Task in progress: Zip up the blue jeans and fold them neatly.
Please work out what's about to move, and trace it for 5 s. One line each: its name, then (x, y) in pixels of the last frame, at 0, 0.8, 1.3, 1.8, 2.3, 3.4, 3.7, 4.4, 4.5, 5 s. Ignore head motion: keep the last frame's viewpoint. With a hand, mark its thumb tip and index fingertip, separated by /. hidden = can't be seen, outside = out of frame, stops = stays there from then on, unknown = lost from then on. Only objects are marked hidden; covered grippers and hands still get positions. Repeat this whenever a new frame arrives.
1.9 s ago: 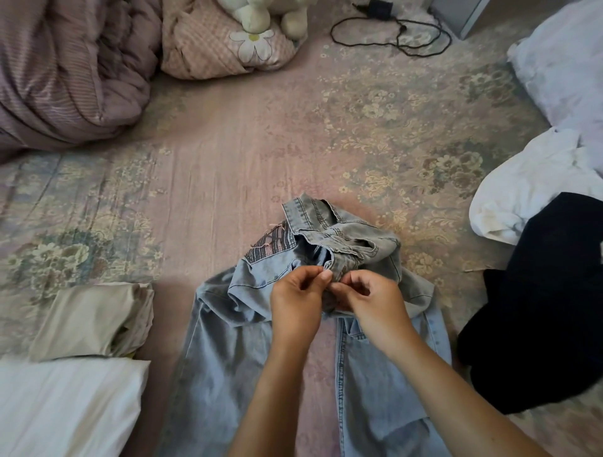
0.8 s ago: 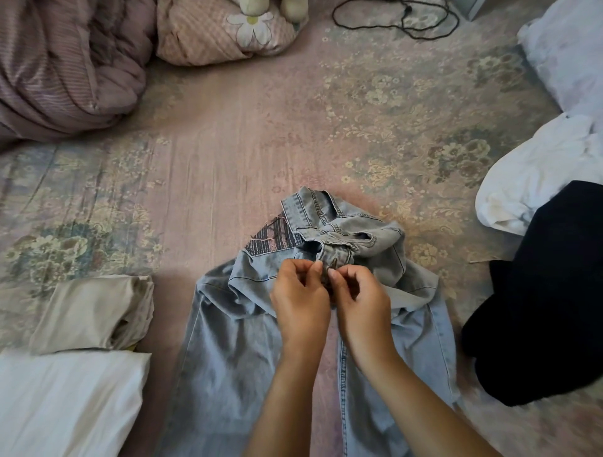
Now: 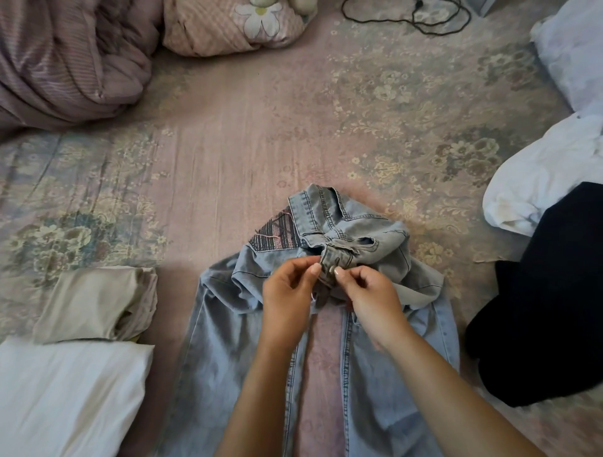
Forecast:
light blue jeans: (328, 300) (318, 298) (314, 311) (321, 308) (320, 279) (308, 161) (307, 177) (302, 207) (302, 208) (298, 240)
left hand: (309, 270)/(311, 261) (341, 326)/(345, 322) (352, 276)/(331, 257) (302, 234)/(302, 233) (216, 197)/(233, 197) (221, 49)/(206, 36) (192, 39)/(189, 29) (283, 178)/(272, 157) (284, 177)/(274, 157) (351, 319)/(339, 291)
right hand: (334, 270)/(334, 282) (350, 299)/(359, 293) (393, 274)/(395, 269) (389, 244)/(393, 227) (375, 238)/(379, 235) (387, 46)/(379, 40) (366, 34)/(377, 31) (322, 169)/(330, 150) (322, 166)/(332, 147) (380, 304)/(387, 290)

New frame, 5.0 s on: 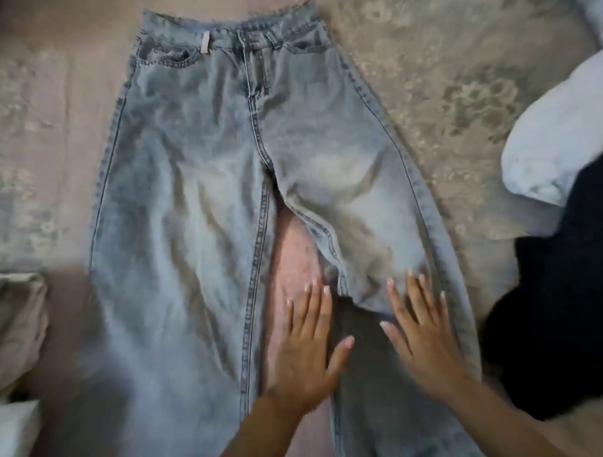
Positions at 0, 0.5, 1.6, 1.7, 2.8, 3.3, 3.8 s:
light blue jeans: (264, 221) (256, 286) outside outside outside (277, 277) (268, 265)
left hand: (343, 331)/(323, 290) outside outside outside outside (282, 263)/(277, 266) (296, 280)/(279, 281)
right hand: (381, 308)/(386, 283) outside outside outside outside (418, 223)/(417, 230) (413, 240)/(412, 244)

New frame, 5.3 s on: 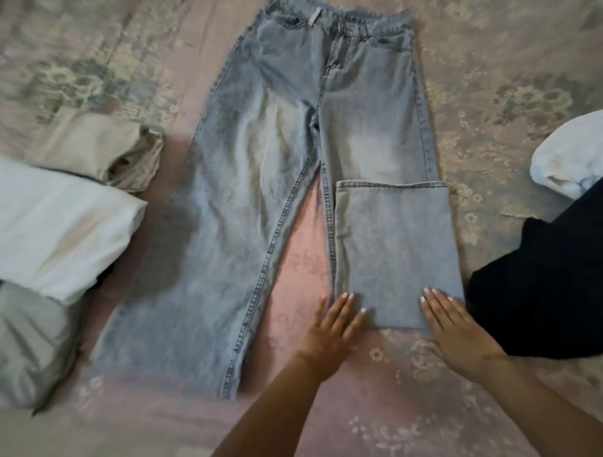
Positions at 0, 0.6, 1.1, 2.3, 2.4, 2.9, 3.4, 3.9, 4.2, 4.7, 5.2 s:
light blue jeans: (301, 184) (273, 183) (275, 180) (264, 199) (260, 220) (262, 246) (298, 182) (308, 167) (309, 170) stops
left hand: (336, 352)/(337, 319) (134, 341)/(159, 326) (155, 293)/(163, 266) (26, 451)/(78, 427) outside outside (199, 178)/(198, 174) (232, 195)/(233, 174) (231, 234)/(239, 205) (179, 292)/(201, 261) (159, 253)/(174, 230)
right hand: (423, 333)/(426, 301) (219, 368)/(206, 342) (260, 277)/(277, 260) (206, 441)/(192, 415) outside outside (289, 202)/(296, 209) (266, 216)/(285, 191) (257, 245)/(280, 221) (244, 331)/(254, 298) (264, 328)/(256, 297)

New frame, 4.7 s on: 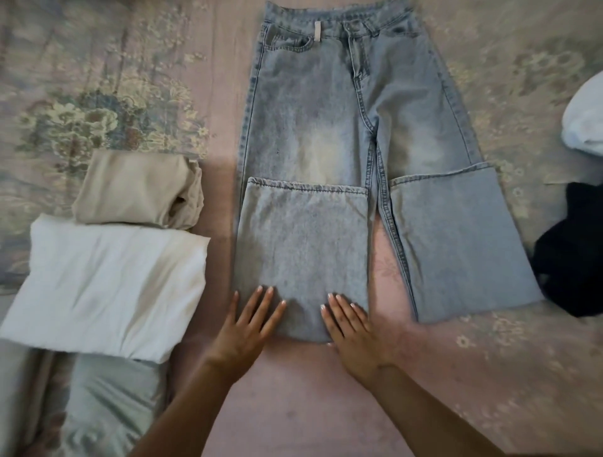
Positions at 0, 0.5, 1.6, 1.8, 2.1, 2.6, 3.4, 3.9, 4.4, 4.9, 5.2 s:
light blue jeans: (363, 174) (367, 170) (414, 166) (417, 170) (420, 173) (425, 173) (400, 191) (382, 206) (384, 209) (387, 200) (383, 194)
left hand: (265, 324)/(284, 289) (255, 293)/(260, 265) (465, 305)/(460, 272) (456, 304)/(455, 275) (443, 299)/(443, 300) (436, 305)/(427, 308) (376, 320)/(373, 329) (325, 351)/(323, 360) (395, 274)/(384, 245) (395, 157)/(377, 137) (391, 158)/(378, 134)
right hand: (329, 347)/(329, 312) (365, 343)/(346, 313) (557, 241)/(534, 234) (548, 257)/(527, 261) (552, 259)/(532, 262) (553, 265)/(559, 281) (482, 322)/(482, 316) (451, 365)/(453, 369) (420, 330)/(416, 293) (412, 107)/(408, 97) (381, 42)/(389, 57)

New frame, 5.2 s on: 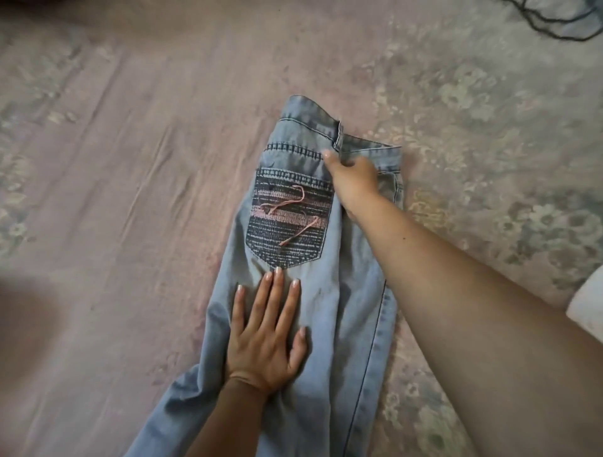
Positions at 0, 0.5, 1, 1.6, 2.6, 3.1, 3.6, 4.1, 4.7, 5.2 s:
light blue jeans: (297, 349) (277, 368) (291, 358) (304, 340) (299, 366) (287, 420) outside hidden hidden outside
left hand: (299, 322)/(290, 278) (352, 353)/(321, 299) (378, 378)/(381, 323) (344, 330)/(335, 283) (342, 334)/(336, 289) outside outside unknown
right hand: (321, 152)/(338, 167) (398, 172)/(406, 165) (401, 162)/(407, 146) (411, 160)/(418, 156) (350, 271)/(372, 231) outside outside unknown

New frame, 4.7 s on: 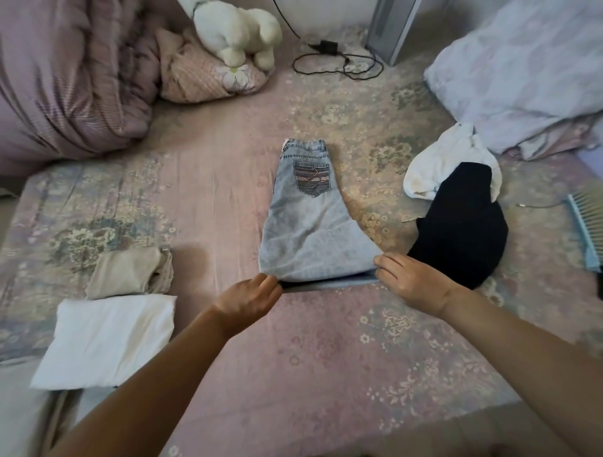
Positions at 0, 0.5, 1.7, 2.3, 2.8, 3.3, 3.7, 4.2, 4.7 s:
light blue jeans: (313, 226) (320, 243) (314, 244) (312, 311) (313, 272) (308, 269) (308, 268) (313, 301) (314, 300)
left hand: (270, 282)/(276, 289) (285, 333)/(270, 305) (275, 309)/(274, 322) (276, 455)/(287, 450) (275, 292)/(273, 303) (276, 297)/(265, 307) (301, 356)/(297, 317) (281, 408)/(287, 380) (265, 257)/(273, 268)
right hand: (387, 274)/(381, 271) (374, 299)/(373, 293) (390, 303)/(385, 307) (397, 425)/(394, 425) (348, 299)/(353, 303) (352, 296)/(355, 303) (328, 356)/(329, 317) (374, 374)/(355, 354) (355, 261)/(356, 255)

